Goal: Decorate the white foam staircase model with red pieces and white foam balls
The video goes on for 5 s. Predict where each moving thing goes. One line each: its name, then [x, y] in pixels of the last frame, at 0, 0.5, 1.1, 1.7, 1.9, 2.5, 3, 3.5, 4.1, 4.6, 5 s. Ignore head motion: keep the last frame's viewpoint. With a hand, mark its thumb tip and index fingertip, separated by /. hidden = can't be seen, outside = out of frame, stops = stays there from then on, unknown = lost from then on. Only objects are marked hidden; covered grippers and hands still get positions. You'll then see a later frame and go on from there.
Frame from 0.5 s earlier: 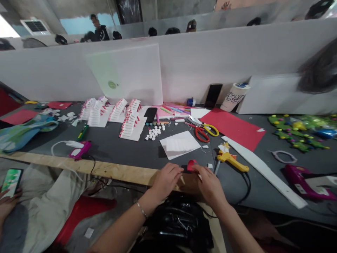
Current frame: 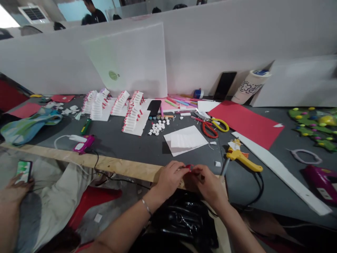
small red paper strip: [190, 169] [191, 173] [187, 174] [186, 183] [186, 184] [185, 188] [182, 189] [183, 189] [180, 190] [182, 192] [182, 193]
left hand: [186, 173]/[189, 171] [188, 177]/[190, 176] [184, 177]/[185, 174] [183, 179]/[184, 177] [181, 180]/[182, 180] [178, 184]/[180, 187] [175, 185]/[175, 189] [176, 184]/[181, 185] [172, 184]/[174, 190] [175, 187]/[176, 190] [175, 186]/[179, 187]
right hand: [193, 174]/[191, 171] [190, 179]/[192, 173] [188, 176]/[185, 177] [190, 181]/[183, 180] [191, 180]/[183, 181] [189, 182]/[183, 185] [188, 183]/[180, 186] [187, 184]/[180, 187] stops

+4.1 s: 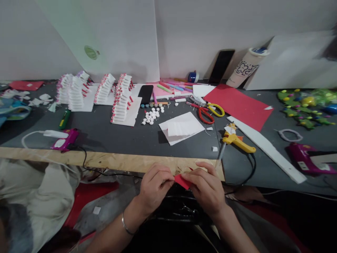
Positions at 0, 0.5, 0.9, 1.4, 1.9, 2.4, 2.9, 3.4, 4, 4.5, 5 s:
small red paper strip: [182, 181] [184, 183] [184, 184] [182, 187] [179, 191] [180, 183] [179, 180] [180, 175] [181, 176] [179, 177] [180, 180]
left hand: [173, 176]/[175, 182] [177, 179]/[178, 182] [177, 178]/[181, 179] [176, 185]/[176, 187] [177, 189]/[174, 194] [177, 187]/[172, 186] [176, 184]/[181, 181] [178, 176]/[182, 175] [176, 177]/[183, 175] [174, 175]/[179, 176] [174, 179]/[177, 182]
right hand: [189, 176]/[181, 179] [189, 176]/[182, 180] [187, 176]/[182, 180] [190, 183]/[183, 187] [190, 197]/[180, 194] [196, 186]/[186, 183] [185, 178]/[179, 180] [186, 177]/[181, 182] [188, 178]/[182, 180] [185, 178]/[182, 180] [187, 180]/[182, 183]

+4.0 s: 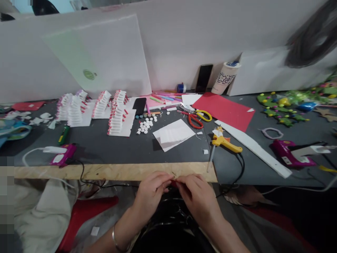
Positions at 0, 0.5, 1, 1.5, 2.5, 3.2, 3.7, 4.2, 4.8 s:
small red paper strip: [174, 181] [173, 181] [174, 184] [175, 188] [181, 196] [180, 196] [180, 194] [182, 188] [183, 188]
left hand: [170, 181]/[176, 179] [168, 180]/[173, 181] [168, 184]/[172, 187] [172, 188]/[168, 192] [175, 188]/[178, 194] [177, 190]/[178, 190] [175, 187]/[178, 187] [177, 178]/[178, 181] [180, 182]/[181, 182]
right hand: [180, 182]/[175, 184] [178, 182]/[176, 184] [180, 184]/[177, 187] [181, 187]/[176, 191] [181, 186]/[180, 192] [180, 187]/[181, 195] [181, 186]/[180, 189] [184, 183]/[183, 187] [185, 183]/[181, 184]

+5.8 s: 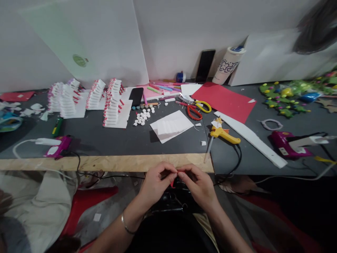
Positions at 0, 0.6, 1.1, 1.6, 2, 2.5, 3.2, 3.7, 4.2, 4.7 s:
small red paper strip: [174, 178] [175, 171] [176, 172] [178, 173] [175, 172] [175, 168] [174, 168] [175, 169] [176, 173] [177, 171]
left hand: [177, 175]/[176, 174] [175, 174]/[174, 172] [175, 174]/[174, 172] [179, 176]/[177, 176] [174, 174]/[172, 173] [173, 170]/[174, 169] [172, 170]/[172, 166] [170, 172]/[174, 170] [174, 171]/[175, 172] [173, 171]/[175, 171]

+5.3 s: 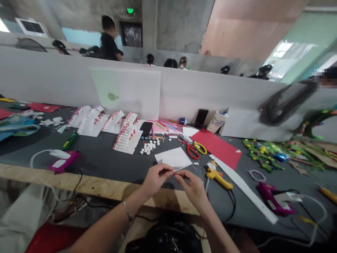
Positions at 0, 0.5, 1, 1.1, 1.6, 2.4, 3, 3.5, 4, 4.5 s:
small red paper strip: [173, 173] [168, 159] [168, 159] [169, 160] [168, 162] [170, 160] [169, 159] [170, 158] [170, 160] [160, 163]
left hand: [172, 173]/[173, 173] [167, 158]/[167, 159] [169, 160]/[167, 160] [169, 160]/[167, 160] [168, 159]/[167, 160] [171, 161]/[168, 161] [171, 161]/[168, 161] [169, 158]/[169, 160] [171, 161]/[167, 162] [161, 164]/[158, 164]
right hand: [176, 175]/[174, 177] [169, 159]/[169, 163] [170, 162]/[170, 165] [170, 163]/[170, 166] [171, 162]/[170, 169] [173, 160]/[171, 164] [172, 161]/[171, 162] [173, 161]/[172, 163] [171, 164]/[171, 165] [181, 159]/[179, 157]

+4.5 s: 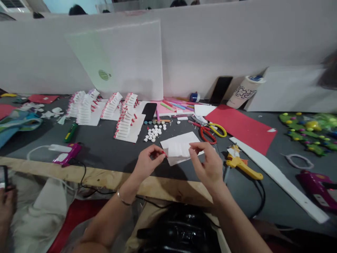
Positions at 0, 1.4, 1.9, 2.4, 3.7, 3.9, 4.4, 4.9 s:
small red paper strip: [164, 154] [168, 157] [182, 176] [185, 182] [205, 143] [207, 136] [195, 119] hidden
left hand: [166, 155]/[163, 155] [171, 159]/[171, 159] [185, 180]/[181, 178] [184, 184]/[183, 186] [169, 154]/[167, 158] stops
right hand: [192, 151]/[189, 148] [208, 178]/[203, 176] [185, 182]/[182, 180] [187, 185]/[183, 185] [209, 146]/[205, 147] [210, 139]/[206, 139] [203, 120]/[198, 119] unknown

